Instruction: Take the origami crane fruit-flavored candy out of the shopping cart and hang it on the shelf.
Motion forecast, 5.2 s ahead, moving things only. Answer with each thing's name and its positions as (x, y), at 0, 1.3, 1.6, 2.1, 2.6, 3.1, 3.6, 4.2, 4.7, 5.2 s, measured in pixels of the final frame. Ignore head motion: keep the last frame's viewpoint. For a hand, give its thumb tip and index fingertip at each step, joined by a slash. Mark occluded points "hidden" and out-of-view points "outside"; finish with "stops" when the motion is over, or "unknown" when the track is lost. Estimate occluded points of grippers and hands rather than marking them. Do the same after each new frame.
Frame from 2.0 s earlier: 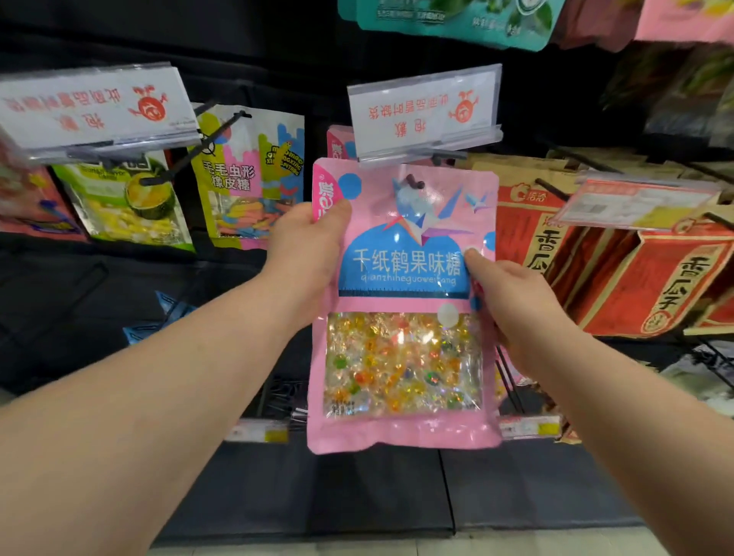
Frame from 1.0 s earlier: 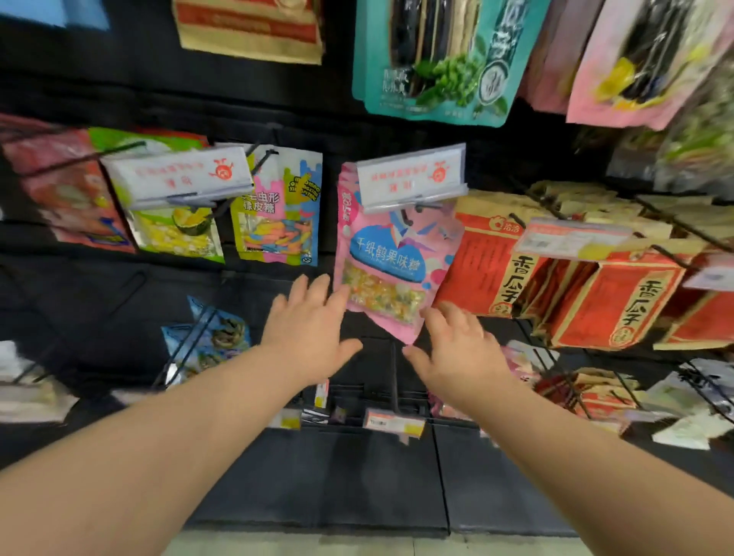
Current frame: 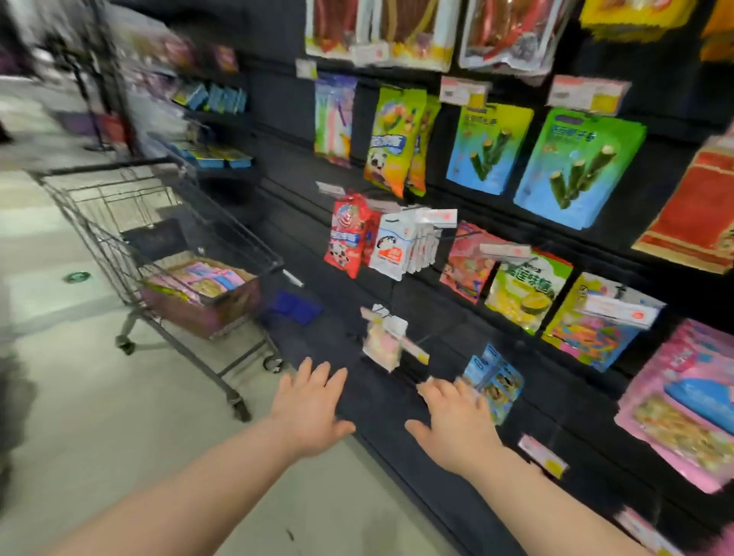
pink origami crane candy bag: (213, 283) (213, 283) (213, 283) (213, 283) (213, 283) (213, 283) (214, 284) (216, 292) (203, 281) (203, 243)
pink origami crane candy bag: (190, 273) (190, 273) (190, 273) (190, 273) (190, 273) (190, 273) (188, 273) (187, 290) (180, 278) (188, 243)
left hand: (353, 417)/(342, 359) (134, 284)/(121, 261) (139, 269)/(129, 249) (119, 250)/(123, 235) (135, 243)/(141, 232) (165, 245)/(169, 239) (176, 264)/(180, 261) (183, 279)/(179, 276) (176, 265)/(176, 269) (179, 228)/(184, 229)
right hand: (404, 413)/(416, 378) (177, 273)/(188, 263) (178, 262)/(187, 256) (157, 250)/(173, 250) (172, 254)/(190, 255) (202, 262)/(218, 265) (210, 285)/(225, 290) (208, 291)/(228, 298) (201, 282)/(206, 284) (201, 247)/(210, 247)

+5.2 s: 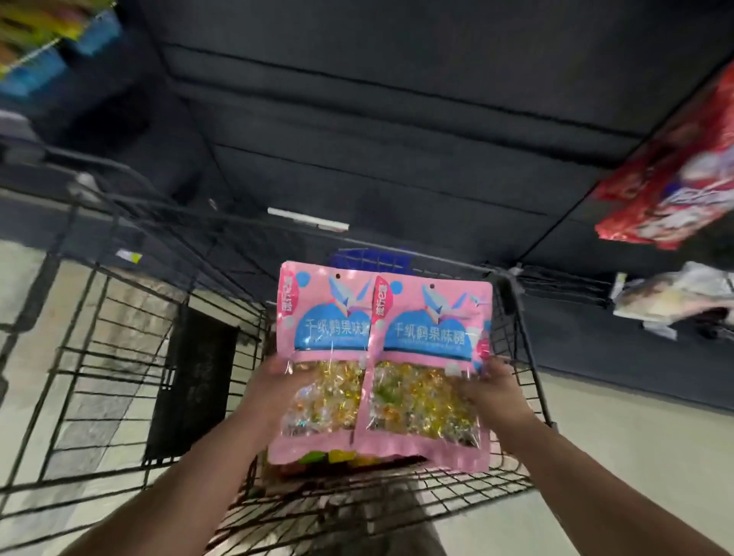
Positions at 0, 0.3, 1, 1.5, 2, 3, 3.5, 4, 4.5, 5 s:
pink origami crane candy bag: (424, 369) (535, 395) outside outside outside hidden outside outside outside outside
pink origami crane candy bag: (325, 361) (402, 340) outside outside outside outside outside outside outside outside
left hand: (326, 370)/(317, 355) (401, 358)/(395, 339) outside outside outside outside outside outside outside outside
right hand: (448, 389)/(455, 370) (561, 416)/(577, 397) outside outside outside outside outside outside outside outside

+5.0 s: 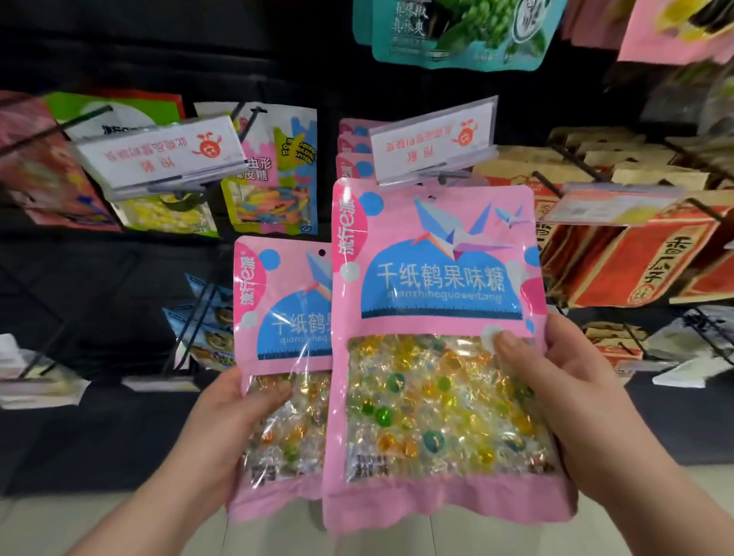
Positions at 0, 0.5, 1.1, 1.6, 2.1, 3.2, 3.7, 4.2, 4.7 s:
pink origami crane candy bag: (442, 350) (432, 340) (412, 265) (414, 253) (356, 158) (356, 158) (356, 158) hidden hidden
pink origami crane candy bag: (287, 373) (282, 370) (286, 370) (244, 418) (334, 376) (421, 327) (411, 286) (403, 245) (399, 229)
left hand: (292, 394)/(297, 367) (288, 389)/(291, 363) (268, 390)/(268, 363) (231, 436)/(222, 407) (307, 402)/(305, 366) (379, 346)/(372, 322) (379, 297)/(355, 272) (376, 267)/(349, 250) (374, 328)/(356, 257)
right hand: (500, 347)/(486, 313) (489, 331)/(477, 300) (441, 262)/(449, 252) (436, 263)/(456, 264) (393, 344)/(390, 340) (472, 310)/(470, 296) (448, 276)/(464, 289) (432, 251)/(448, 262) (412, 335)/(429, 278)

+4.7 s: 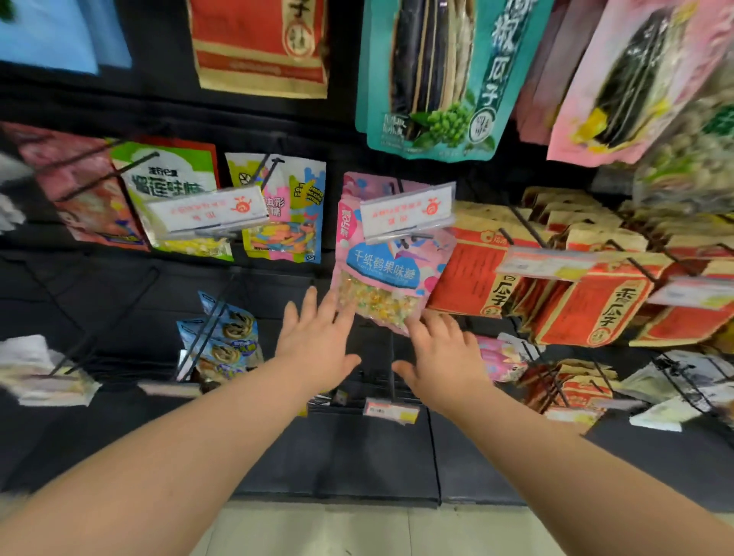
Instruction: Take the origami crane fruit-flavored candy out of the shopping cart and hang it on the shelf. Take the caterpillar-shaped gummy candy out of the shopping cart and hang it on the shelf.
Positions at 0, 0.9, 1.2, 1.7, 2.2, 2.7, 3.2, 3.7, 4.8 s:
left hand: (360, 350)/(349, 289) outside unknown
right hand: (391, 358)/(409, 310) outside outside unknown

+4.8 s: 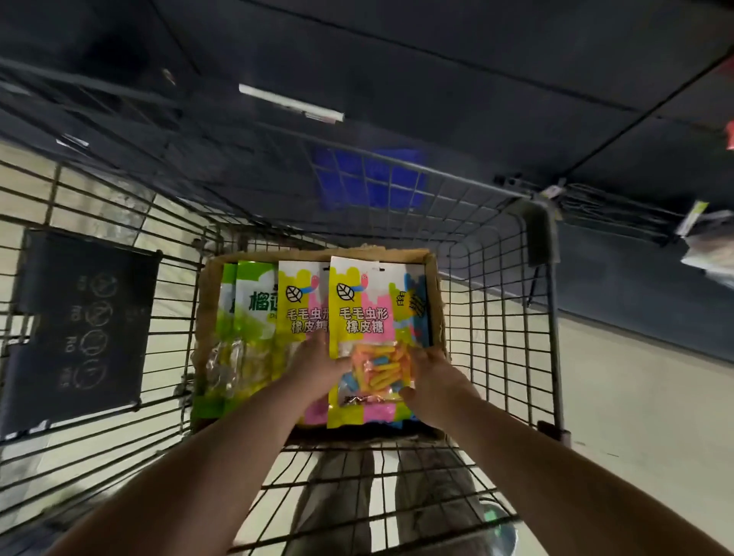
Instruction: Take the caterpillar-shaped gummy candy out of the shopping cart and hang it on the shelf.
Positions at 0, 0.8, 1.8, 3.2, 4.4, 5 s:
caterpillar gummy candy bag: (370, 342) (259, 352) (283, 338) outside hidden outside
caterpillar gummy candy bag: (304, 321) (347, 343) (383, 333) hidden hidden hidden
left hand: (352, 360)/(333, 338) (234, 359)/(231, 355) (268, 353)/(266, 336) outside unknown
right hand: (399, 386)/(406, 345) (377, 368)/(390, 339) (371, 350)/(381, 348) unknown

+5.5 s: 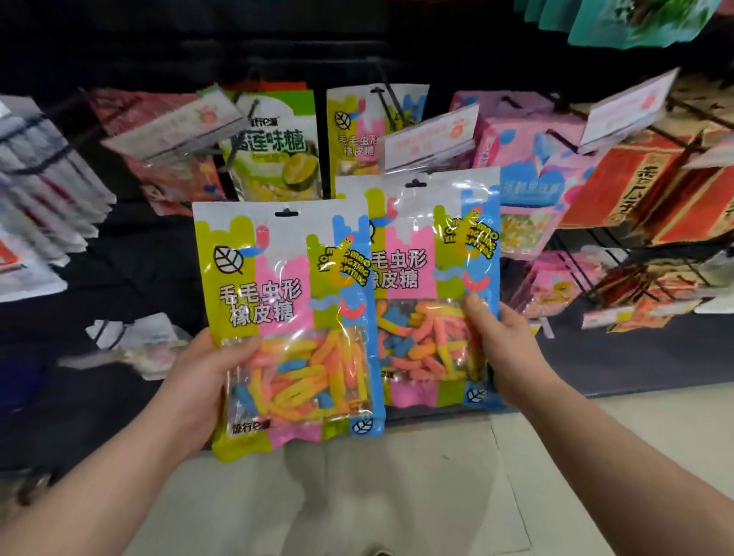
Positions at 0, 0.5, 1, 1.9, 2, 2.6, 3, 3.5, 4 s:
caterpillar gummy candy bag: (292, 324) (299, 307) (299, 305) (322, 307) (332, 306) (420, 285) (431, 265) (428, 267) (423, 262)
caterpillar gummy candy bag: (427, 289) (429, 273) (431, 273) (415, 224) (420, 217) (352, 158) stops
left hand: (262, 347)/(270, 320) (270, 336)/(274, 311) (270, 335)/(274, 310) (296, 334)/(292, 311) (303, 337)/(300, 313) (378, 309)/(378, 291) (380, 267)/(386, 264) (381, 267)/(388, 263) (374, 265)/(380, 263)
right hand: (463, 294)/(452, 305) (463, 278)/(449, 286) (464, 276)/(453, 285) (432, 228)/(436, 240) (429, 229)/(431, 240) (457, 295)/(443, 282) (465, 264)/(453, 256) (461, 262)/(450, 260) (452, 254)/(444, 255)

